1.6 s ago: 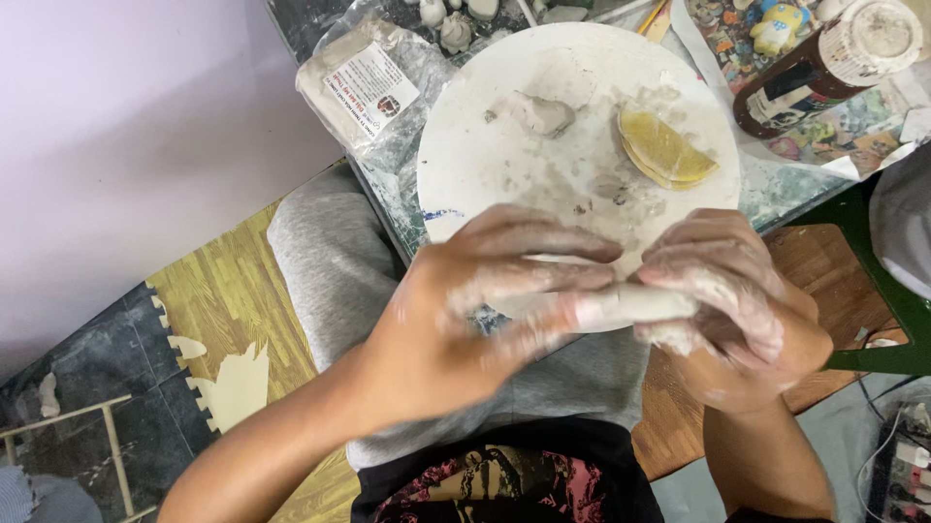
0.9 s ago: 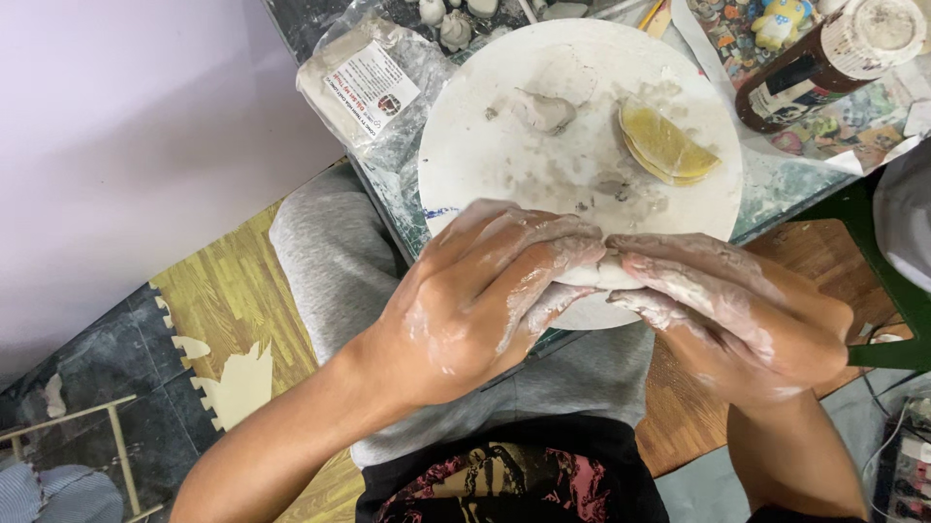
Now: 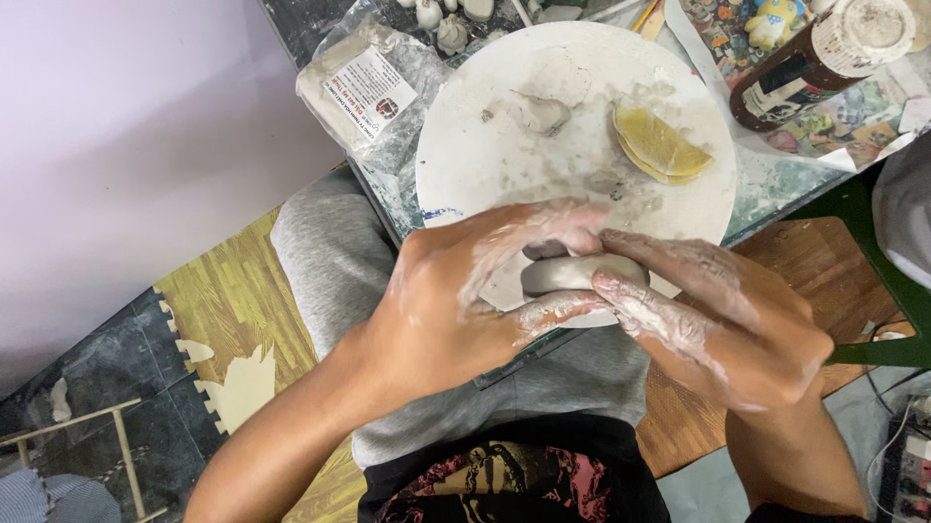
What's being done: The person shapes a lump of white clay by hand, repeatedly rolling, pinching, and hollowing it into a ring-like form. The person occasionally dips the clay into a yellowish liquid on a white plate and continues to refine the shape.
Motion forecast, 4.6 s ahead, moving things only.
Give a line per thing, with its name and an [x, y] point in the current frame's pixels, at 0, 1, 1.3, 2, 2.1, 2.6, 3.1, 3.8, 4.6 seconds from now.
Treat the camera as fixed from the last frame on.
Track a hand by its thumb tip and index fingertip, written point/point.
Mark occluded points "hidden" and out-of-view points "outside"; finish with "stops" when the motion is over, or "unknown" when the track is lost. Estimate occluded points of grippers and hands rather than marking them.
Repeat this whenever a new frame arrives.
white clay ring: [585, 276] [587, 316] [597, 299] [570, 243] [569, 242] [561, 239] [585, 248] [609, 297] [669, 384]
left hand: [593, 301]/[595, 225] [550, 306]/[565, 289] [567, 321]/[574, 315] [571, 274]/[577, 239] [572, 283]/[576, 237] [555, 270]/[563, 239] [573, 269]/[574, 219] [559, 320]/[583, 256] [638, 444]/[635, 391]
right hand: [607, 302]/[624, 271] [617, 316]/[625, 262] [605, 312]/[605, 247] [621, 272]/[614, 215] [620, 269]/[614, 213] [601, 262]/[598, 208] [626, 279]/[648, 227] [646, 316]/[664, 276] [682, 418]/[706, 374]

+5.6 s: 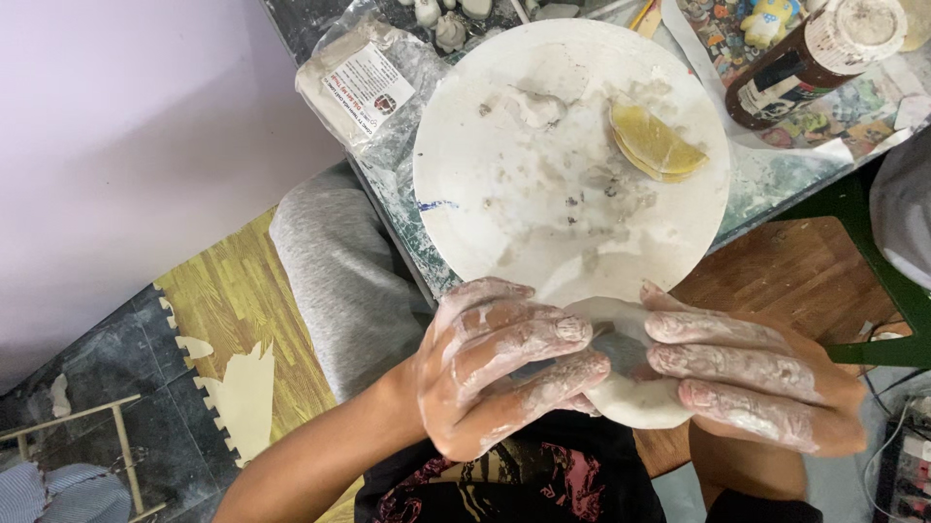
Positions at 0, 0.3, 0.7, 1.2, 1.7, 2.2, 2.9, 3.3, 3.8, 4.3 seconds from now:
white clay ring: [636, 378] [606, 311] [598, 317] [594, 295] [598, 248] [611, 290] [603, 296] [611, 288] [591, 291] [576, 251]
left hand: [600, 410]/[594, 360] [579, 360]/[573, 288] [565, 355]/[590, 303] [569, 331]/[575, 281] [544, 293]/[563, 244] [567, 340]/[587, 277] [596, 328]/[594, 273] [579, 324]/[573, 266] [586, 320]/[580, 269] [593, 267]/[568, 228]
right hand: [681, 401]/[681, 371] [600, 313]/[642, 254] [615, 329]/[646, 279] [616, 319]/[648, 259] [629, 285]/[646, 207] [649, 296]/[639, 256] [637, 308]/[644, 257] [648, 293]/[663, 250] [615, 301]/[638, 263] [629, 255]/[661, 179]

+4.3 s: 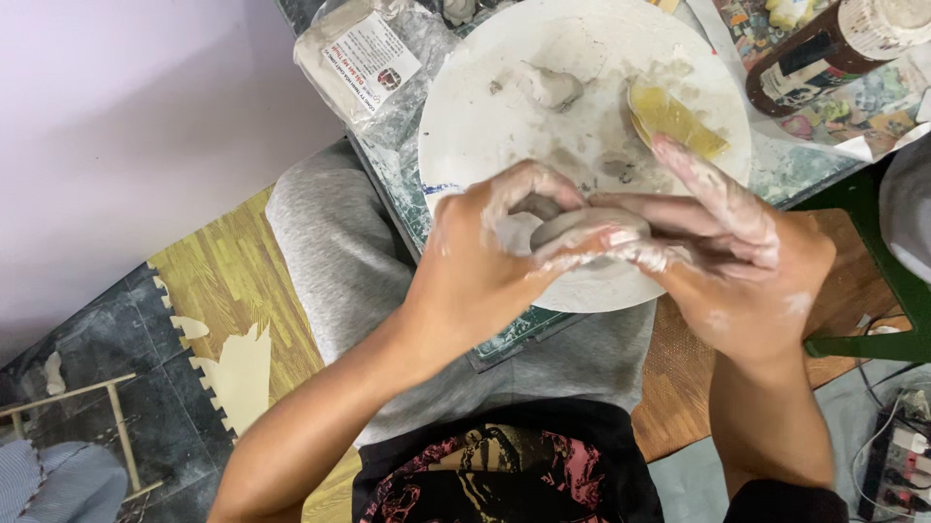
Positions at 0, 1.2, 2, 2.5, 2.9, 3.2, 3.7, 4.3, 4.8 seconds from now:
white clay ring: [589, 237] [619, 325] [597, 250] [592, 254] [587, 255] [581, 252] [583, 245] [581, 253] [605, 219]
left hand: [607, 254]/[581, 213] [585, 385]/[589, 342] [550, 297]/[567, 238] [557, 272]/[557, 243] [555, 292]/[563, 198] [557, 265]/[568, 187] [547, 244]/[561, 212] [512, 244]/[549, 187] [530, 269]/[566, 164]
right hand: [643, 242]/[683, 163] [614, 313]/[638, 260] [676, 251]/[699, 177] [632, 289]/[660, 218] [635, 276]/[654, 208] [629, 278]/[644, 208] [643, 256]/[643, 198] [663, 253]/[623, 193] [672, 223]/[611, 168]

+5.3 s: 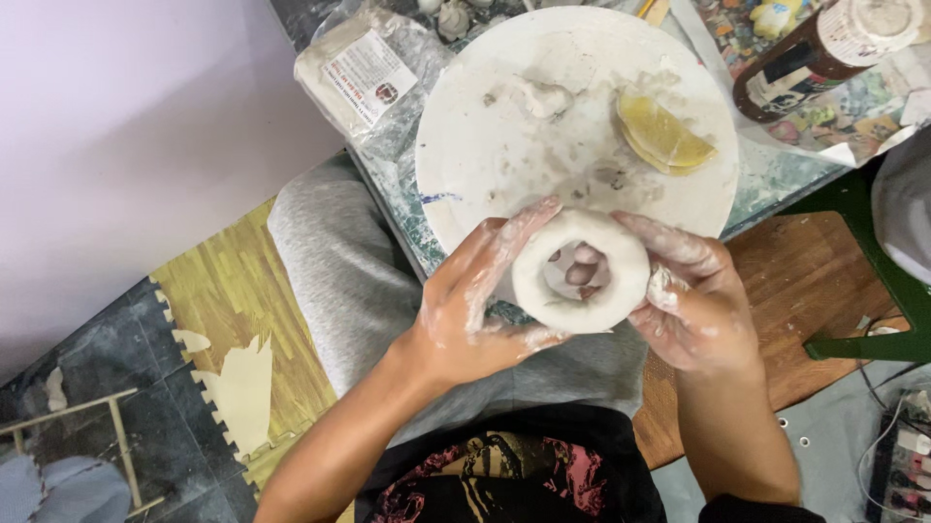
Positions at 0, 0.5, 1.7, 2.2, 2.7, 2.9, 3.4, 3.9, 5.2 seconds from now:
white clay ring: [580, 272] [571, 290] [612, 270] [611, 284] [616, 268] [613, 269] [599, 247] [569, 236] [590, 274]
left hand: [584, 323]/[544, 199] [602, 357]/[583, 218] [601, 360]/[566, 194] [576, 312]/[571, 254] [598, 292]/[589, 218] [589, 292]/[583, 231] [577, 282]/[571, 227] [553, 273]/[548, 233] [550, 310]/[578, 203]
right hand: [653, 279]/[617, 219] [621, 304]/[619, 233] [652, 303]/[684, 237] [639, 327]/[683, 264] [653, 307]/[697, 256] [648, 307]/[691, 261] [643, 264]/[699, 249] [668, 285]/[699, 293] [597, 350]/[647, 288]

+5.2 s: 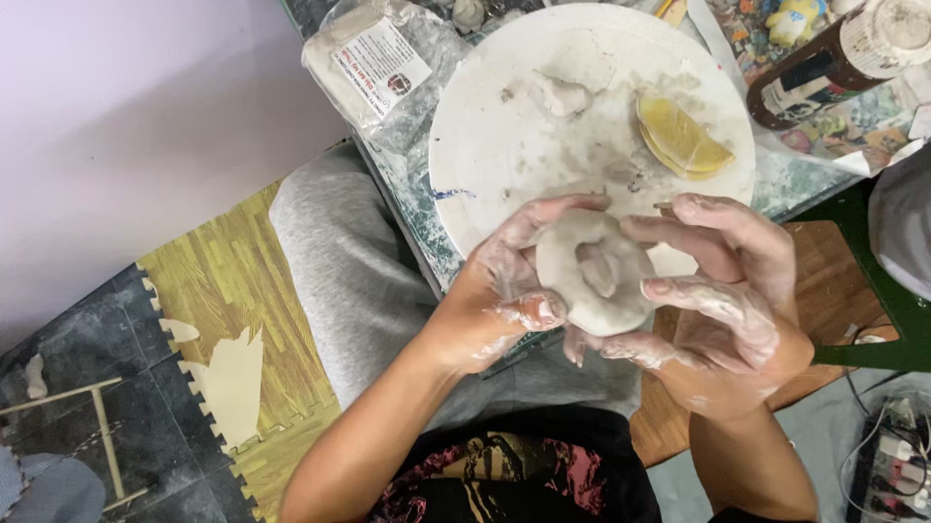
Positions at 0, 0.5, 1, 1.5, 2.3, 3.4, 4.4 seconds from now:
white clay ring: [596, 272] [613, 287] [618, 287] [615, 266] [542, 293] [556, 332] [565, 373]
left hand: [559, 306]/[584, 200] [554, 295]/[609, 230] [560, 302]/[611, 228] [563, 310]/[602, 209] [538, 362]/[511, 214] [532, 404]/[543, 239] [529, 392]/[594, 315]
right hand: [603, 346]/[653, 285] [611, 332]/[696, 347] [628, 329]/[699, 329] [632, 323]/[686, 293] [569, 390]/[621, 319] [610, 463]/[601, 314] [627, 450]/[603, 375]

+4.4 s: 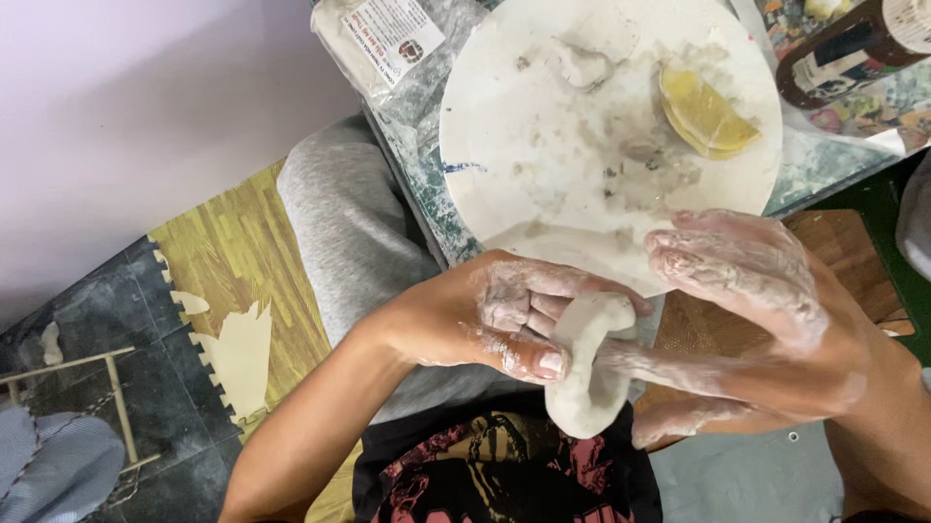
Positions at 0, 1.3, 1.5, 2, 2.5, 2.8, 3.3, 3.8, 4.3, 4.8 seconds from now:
white clay ring: [591, 363] [620, 249] [612, 261] [585, 294] [578, 260] [578, 258] [605, 242] [578, 247] [574, 238] [585, 221]
left hand: [555, 380]/[622, 306] [609, 316]/[638, 212] [610, 355]/[624, 206] [602, 348]/[602, 208] [606, 327]/[563, 165] [603, 310]/[576, 166] [612, 317]/[596, 160] [602, 329]/[603, 194] [597, 320]/[598, 174] [587, 291]/[587, 166]
right hand: [651, 445]/[632, 367] [650, 311]/[666, 220] [641, 294]/[643, 219] [637, 337]/[665, 223] [624, 297]/[644, 201] [627, 288]/[628, 206] [645, 279]/[657, 216] [637, 274]/[626, 206] [622, 286]/[623, 192] [623, 254]/[638, 167]

